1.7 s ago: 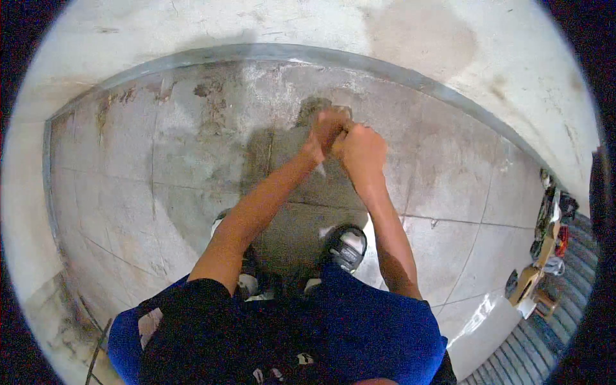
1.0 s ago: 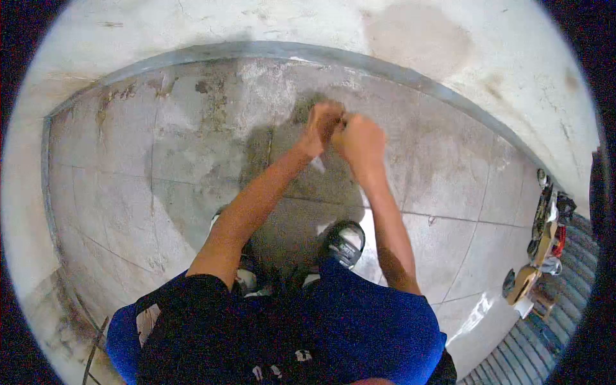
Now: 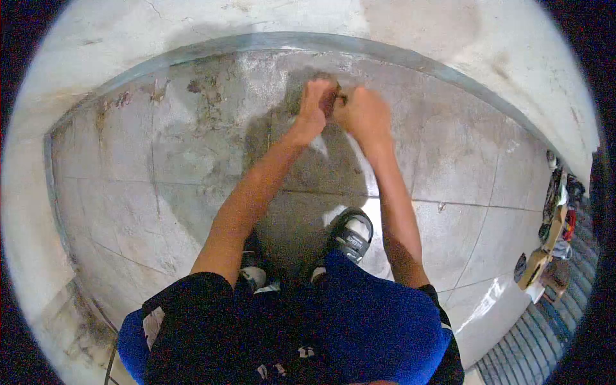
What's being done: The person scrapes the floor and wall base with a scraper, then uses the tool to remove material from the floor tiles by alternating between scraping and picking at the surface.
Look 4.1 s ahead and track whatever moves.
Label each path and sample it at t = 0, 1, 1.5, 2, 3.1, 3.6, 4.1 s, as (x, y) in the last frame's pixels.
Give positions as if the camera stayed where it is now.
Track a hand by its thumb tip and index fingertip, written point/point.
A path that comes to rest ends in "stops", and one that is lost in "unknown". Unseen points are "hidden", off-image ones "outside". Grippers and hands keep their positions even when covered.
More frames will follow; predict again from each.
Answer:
metal scraper with black handle: (339, 94) (343, 111) (323, 138) (308, 113) (302, 111) (295, 141) (289, 127)
left hand: (335, 96)/(331, 98) (334, 114)/(333, 109) (318, 134)/(320, 126) (312, 122)/(308, 114) (303, 113)/(303, 105) (298, 135)/(295, 132) (290, 122)/(286, 117)
right hand: (339, 98)/(344, 95) (339, 117)/(344, 113) (318, 148)/(322, 142) (308, 125)/(312, 119) (298, 124)/(302, 118) (288, 152)/(295, 149) (283, 140)/(288, 136)

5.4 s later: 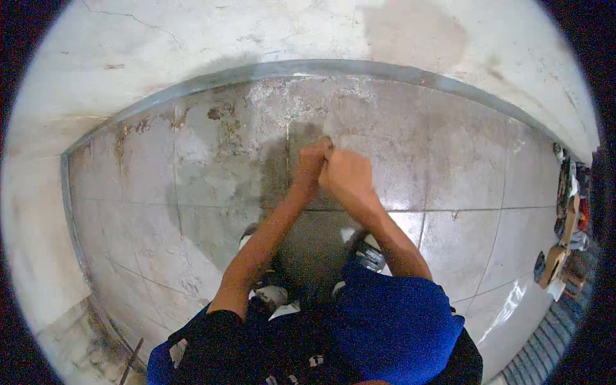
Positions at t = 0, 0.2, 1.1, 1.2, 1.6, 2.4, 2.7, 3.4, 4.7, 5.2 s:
metal scraper with black handle: (327, 152) (326, 137) (362, 147) (361, 162) (356, 154) (351, 146) (359, 127) (334, 118) (344, 134) (344, 101)
left hand: (329, 149)/(327, 145) (332, 142)/(329, 138) (363, 148)/(360, 143) (363, 161)/(361, 157) (356, 154)/(355, 150) (354, 143)/(350, 135) (359, 135)/(357, 131) (336, 131)/(337, 119) (346, 132)/(346, 127) (340, 103)/(337, 104)
right hand: (326, 160)/(328, 160) (326, 150)/(328, 145) (362, 153)/(364, 150) (363, 166)/(365, 163) (358, 161)/(359, 157) (349, 148)/(352, 147) (355, 129)/(358, 127) (332, 125)/(338, 123) (339, 135)/(347, 136) (342, 105)/(346, 105)

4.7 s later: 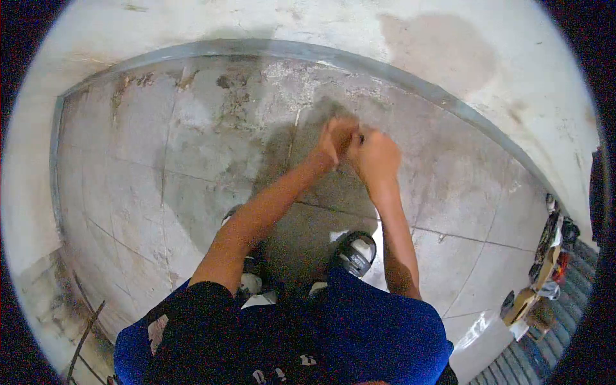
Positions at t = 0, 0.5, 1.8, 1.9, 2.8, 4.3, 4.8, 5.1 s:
metal scraper with black handle: (358, 134) (366, 101) (350, 134) (340, 112) (355, 101) (326, 173) (321, 174) (361, 125)
left hand: (359, 133)/(360, 127) (359, 101)/(355, 102) (349, 125)/(345, 123) (342, 114)/(338, 112) (359, 111)/(355, 106) (232, 112)/(231, 82) (252, 132)/(263, 119) (268, 147)/(273, 140)
right hand: (356, 135)/(363, 138) (365, 105)/(368, 106) (350, 137)/(358, 140) (337, 120)/(343, 122) (352, 104)/(359, 109) (336, 192)/(336, 173) (331, 201)/(332, 178) (386, 143)/(382, 130)

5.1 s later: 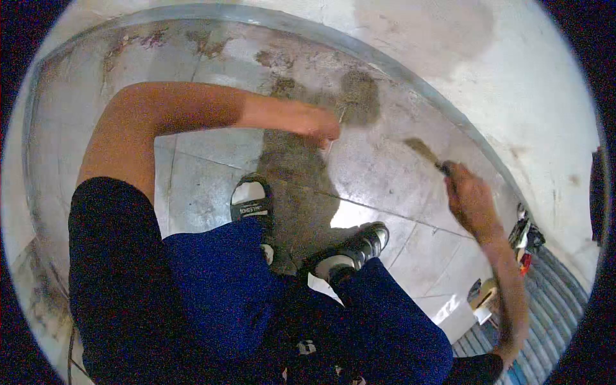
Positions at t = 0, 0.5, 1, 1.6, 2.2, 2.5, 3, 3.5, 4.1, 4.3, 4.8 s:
metal scraper with black handle: (433, 159) (372, 143) (353, 92) (330, 77) (334, 81) (321, 136) (313, 100) (452, 126) (397, 91) (400, 89) (385, 79)
left hand: (322, 146)/(324, 138) (290, 149)/(293, 137) (211, 184)/(208, 167) (215, 191)/(209, 175) (177, 238)/(170, 225) (188, 232)/(182, 216) (189, 224)/(183, 208) (187, 231)/(180, 215) (209, 214)/(203, 197) (204, 215)/(199, 198) (199, 220)/(194, 204)
right hand: (450, 180)/(448, 168) (388, 161)/(382, 152) (362, 100)/(363, 97) (335, 83)/(337, 82) (338, 90)/(344, 88) (329, 157)/(330, 152) (318, 116)/(321, 109) (460, 140)/(463, 134) (415, 112)/(414, 108) (415, 109)/(415, 104) (394, 91)/(399, 83)

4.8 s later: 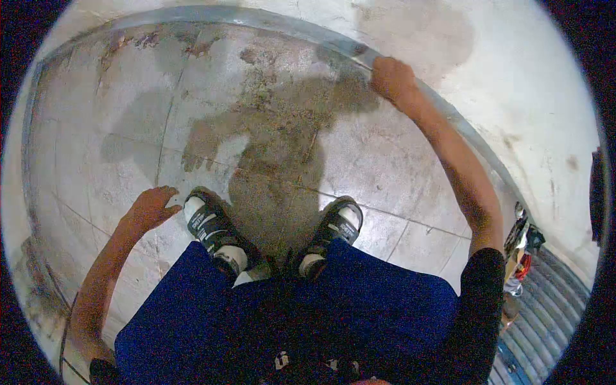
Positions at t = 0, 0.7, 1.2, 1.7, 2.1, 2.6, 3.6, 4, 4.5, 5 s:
metal scraper with black handle: (364, 65) (373, 69) (350, 59) (329, 54) (406, 94) (403, 96) (322, 68) (340, 98) (359, 142) (315, 122)
left hand: (179, 209)/(175, 193) (173, 214)/(169, 199) (176, 214)/(172, 198) (176, 214)/(172, 199) (169, 216)/(165, 201) (174, 215)/(170, 199) (174, 216)/(170, 201) (177, 201)/(173, 184) (177, 181)/(173, 164) (206, 189)/(205, 165)
right hand: (373, 77)/(379, 69) (384, 76)/(389, 70) (358, 71)/(363, 65) (342, 71)/(344, 65) (422, 96)/(426, 102) (412, 96)/(417, 103) (331, 84)/(333, 80) (350, 121)/(349, 111) (361, 166)/(365, 153) (348, 114)/(333, 108)

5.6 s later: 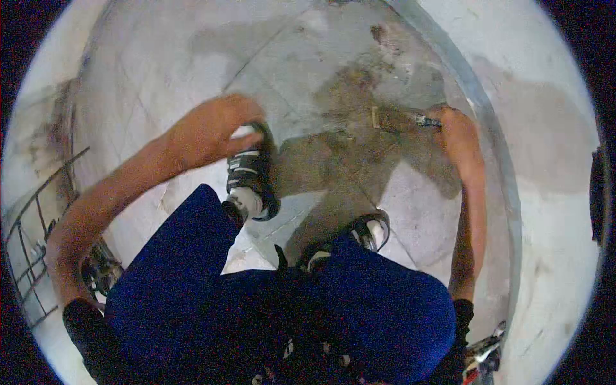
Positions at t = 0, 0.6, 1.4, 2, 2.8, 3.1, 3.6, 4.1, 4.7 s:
metal scraper with black handle: (409, 119) (353, 142) (336, 167) (338, 155) (331, 163) (325, 159) (316, 140) (325, 159) (340, 153)
left hand: (255, 139)/(259, 114) (332, 69)/(332, 53) (339, 176)/(341, 156) (336, 160)/(341, 143) (333, 171)/(335, 149) (327, 158)/(329, 141) (321, 146)/(324, 131) (327, 162)/(330, 149) (343, 154)/(346, 139)
right hand: (442, 134)/(430, 120) (376, 169)/(374, 148) (338, 192)/(342, 175) (335, 168)/(341, 160) (331, 181)/(337, 174) (325, 174)/(330, 168) (316, 157)/(322, 152) (324, 178)/(331, 174) (336, 166)/(344, 159)

